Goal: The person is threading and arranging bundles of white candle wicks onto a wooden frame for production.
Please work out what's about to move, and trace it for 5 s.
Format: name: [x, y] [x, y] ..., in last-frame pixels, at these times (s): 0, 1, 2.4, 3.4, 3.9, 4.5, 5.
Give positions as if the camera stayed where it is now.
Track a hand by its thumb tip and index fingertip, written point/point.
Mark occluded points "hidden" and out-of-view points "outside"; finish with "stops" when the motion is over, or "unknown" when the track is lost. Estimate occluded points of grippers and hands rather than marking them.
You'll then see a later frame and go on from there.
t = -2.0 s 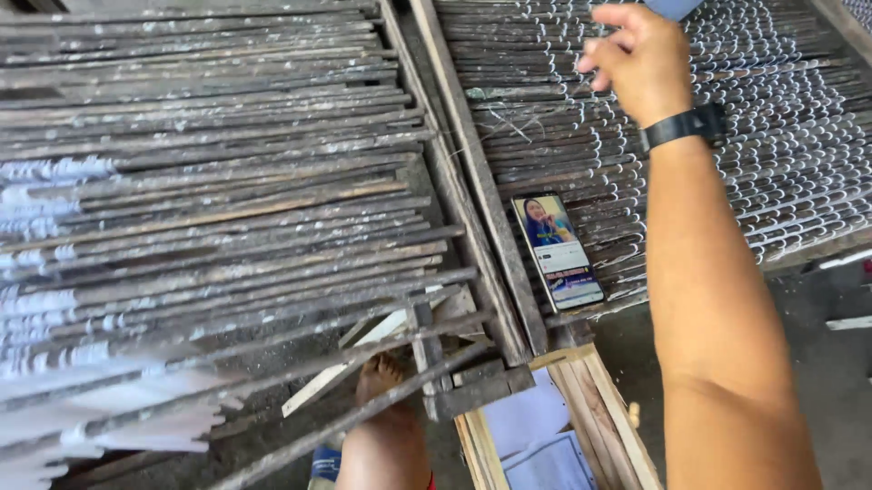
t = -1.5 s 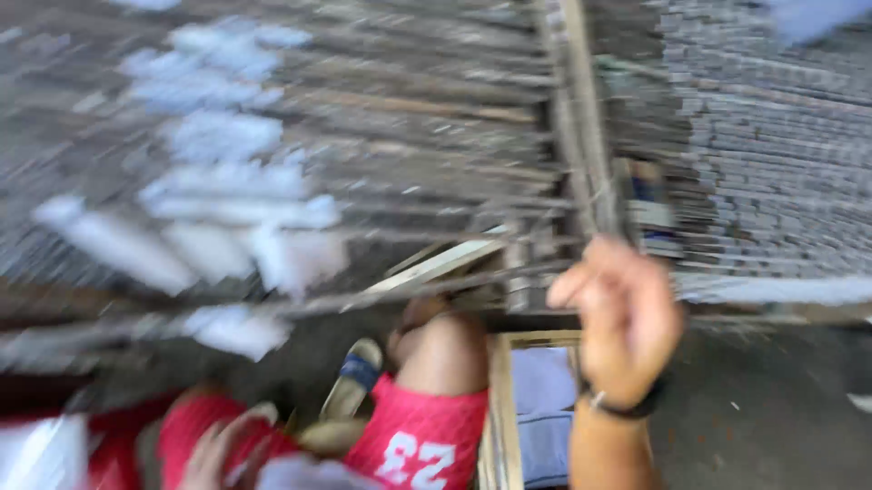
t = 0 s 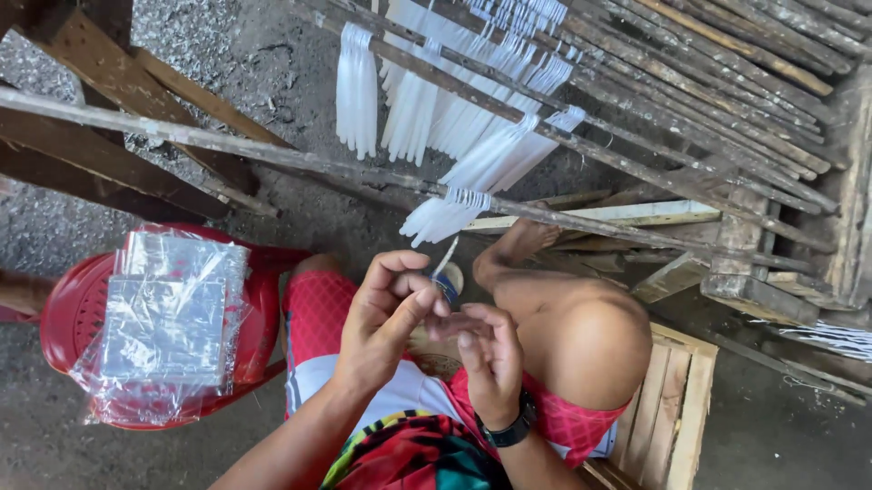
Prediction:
bundle of thin white candles: [441, 216] [441, 216] [450, 212] [455, 215] [446, 210] [461, 207] [455, 213]
short white string: [446, 261] [472, 324] [306, 182] [291, 188] [288, 184] [296, 179] [297, 178]
left hand: [427, 292]/[424, 266] [453, 326]/[452, 332] [427, 119]/[428, 122] [421, 125]/[424, 121] [419, 125]/[419, 120] [421, 118]/[424, 118] [424, 120]/[426, 117]
right hand: [463, 336]/[465, 312] [506, 320]/[501, 317] [490, 172]/[511, 200] [487, 182]/[499, 184] [459, 185]/[508, 214] [496, 178]/[511, 184] [492, 169]/[503, 170]

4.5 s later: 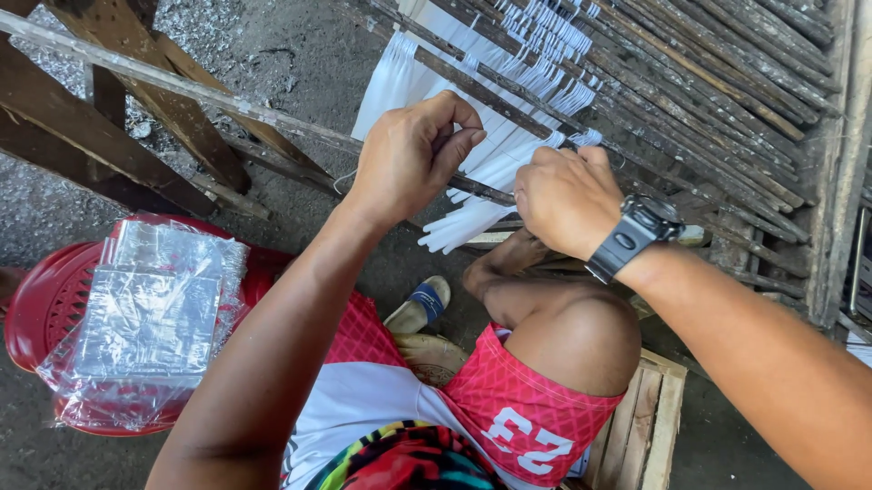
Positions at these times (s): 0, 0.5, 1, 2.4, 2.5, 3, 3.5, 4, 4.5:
bundle of thin white candles: [466, 222] [460, 227] [465, 217] [489, 209] [488, 209] [491, 210] [491, 208] [494, 211] [513, 199]
short white string: [345, 178] [346, 177] [347, 171] [371, 169] [372, 167] [382, 154] [379, 156] [388, 167] [449, 177]
left hand: [472, 129]/[475, 130] [475, 132]/[477, 129] [482, 135]/[479, 133] [503, 165]/[491, 175] [501, 163]/[494, 172] [509, 163]/[506, 166] [508, 166]/[505, 173] [520, 167]/[506, 172] [520, 166]/[513, 171]
right hand: [519, 193]/[530, 201] [519, 184]/[528, 186] [520, 182]/[531, 170] [529, 187]/[539, 195] [529, 187]/[539, 193] [532, 185]/[540, 193] [533, 184]/[541, 192] [531, 183]/[539, 193] [544, 181]/[540, 182]

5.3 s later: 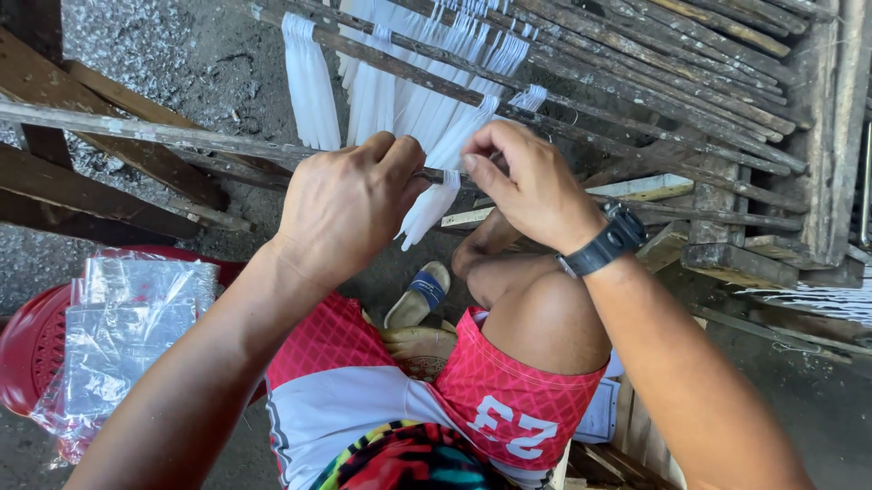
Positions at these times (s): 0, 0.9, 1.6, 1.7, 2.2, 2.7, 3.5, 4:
bundle of thin white candles: [429, 211] [428, 208] [419, 212] [419, 212] [413, 211] [396, 233] [408, 231] [418, 221]
left hand: [418, 174]/[405, 169] [422, 191]/[419, 167] [400, 156]/[400, 162] [409, 152]/[400, 161] [420, 151]/[406, 162] [394, 166]/[394, 167] [411, 177]/[403, 179] [436, 176]/[429, 176]
right hand: [466, 155]/[465, 156] [459, 173]/[459, 184] [517, 143]/[520, 164] [482, 159]/[496, 169] [461, 175]/[472, 184] [455, 160]/[460, 167] [469, 177]/[496, 196] [474, 181]/[483, 189]

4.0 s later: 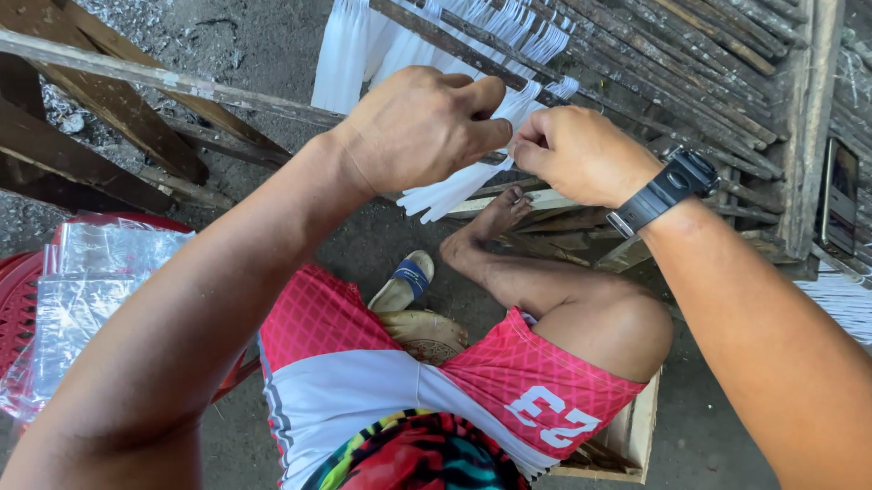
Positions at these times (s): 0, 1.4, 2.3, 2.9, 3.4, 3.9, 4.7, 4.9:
long wax-spattered wooden rod: [402, 133] [385, 136] [390, 145] [412, 148] stops
bundle of thin white candles: [450, 189] [457, 189] [474, 190] stops
short white string: hidden [507, 158] [618, 116] [602, 125] [579, 127] [553, 102] [572, 80] [584, 83]
left hand: [494, 138]/[486, 137] [426, 149]/[433, 121] [474, 155]/[460, 143] [603, 126]/[584, 124] [595, 105]/[599, 101] [550, 118]/[543, 102] [566, 91]/[564, 100] [581, 81]/[582, 87]
right hand: [516, 149]/[520, 159] [525, 155]/[529, 164] [664, 114]/[651, 114] [611, 128]/[616, 126] [586, 124]/[568, 120] [568, 98]/[552, 99] [591, 85]/[575, 81] [596, 87]/[582, 78]

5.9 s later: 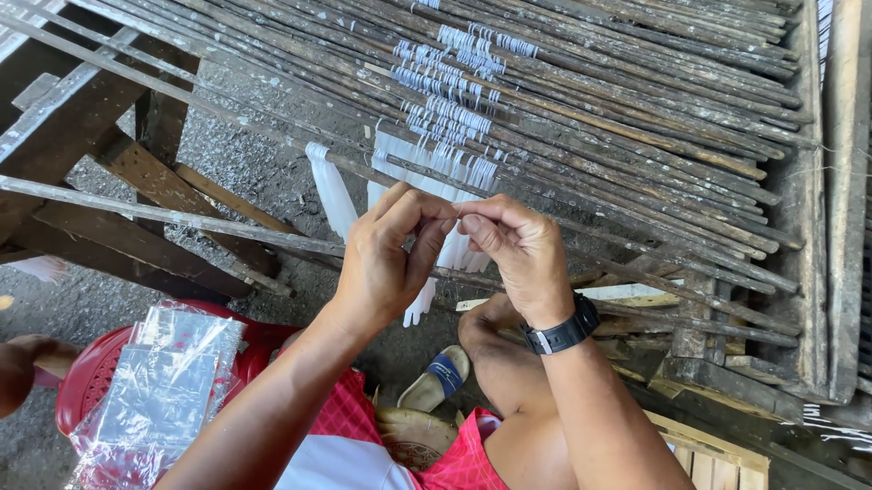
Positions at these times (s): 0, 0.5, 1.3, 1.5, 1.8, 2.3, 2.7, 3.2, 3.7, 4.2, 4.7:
short white string: [456, 219] [463, 218] [472, 243] [459, 256] [441, 274] [414, 301] [437, 288] stops
left hand: [446, 213]/[451, 217] [454, 219]/[457, 224] [464, 247]/[466, 246] [413, 263]/[416, 271] [404, 333]/[408, 329] [396, 310]/[404, 312] [430, 285]/[431, 284] [433, 281]/[435, 283] [432, 281]/[432, 299] [428, 274]/[430, 294] [420, 282]/[426, 280]
right hand: [466, 218]/[456, 209] [468, 215]/[463, 205] [481, 234]/[484, 241] [472, 280]/[457, 283] [435, 301]/[408, 307] [427, 306]/[426, 309] [445, 298]/[439, 302] [453, 290]/[449, 292] [452, 284]/[450, 286] [432, 293]/[445, 286] [459, 277]/[457, 289]

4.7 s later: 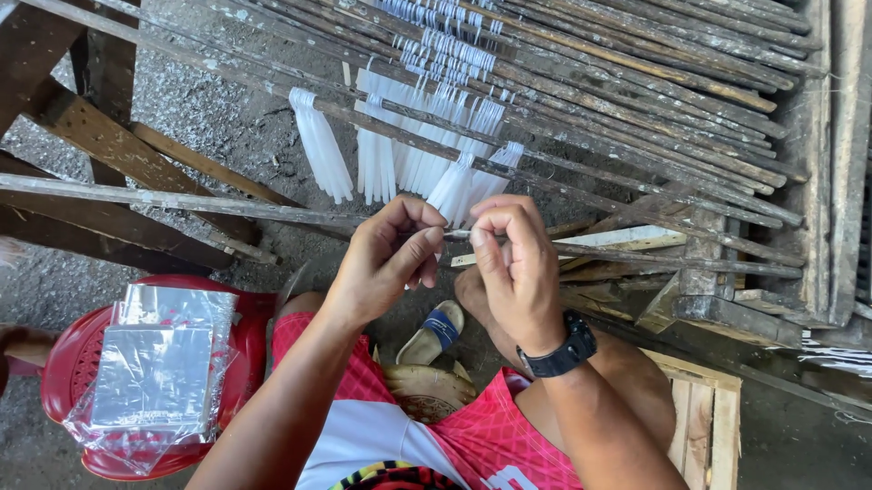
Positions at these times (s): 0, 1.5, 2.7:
long wax-spattered wooden rod: [376, 223] [372, 224] [378, 126]
bundle of thin white candles: [422, 265] [427, 269] [383, 182]
short white string: [458, 234] [449, 237] [392, 138]
left hand: [437, 234]/[442, 232] [437, 241]/[437, 215] [388, 103]/[381, 87]
right hand: [485, 225]/[480, 238] [478, 234]/[465, 245] [498, 207]/[501, 196]

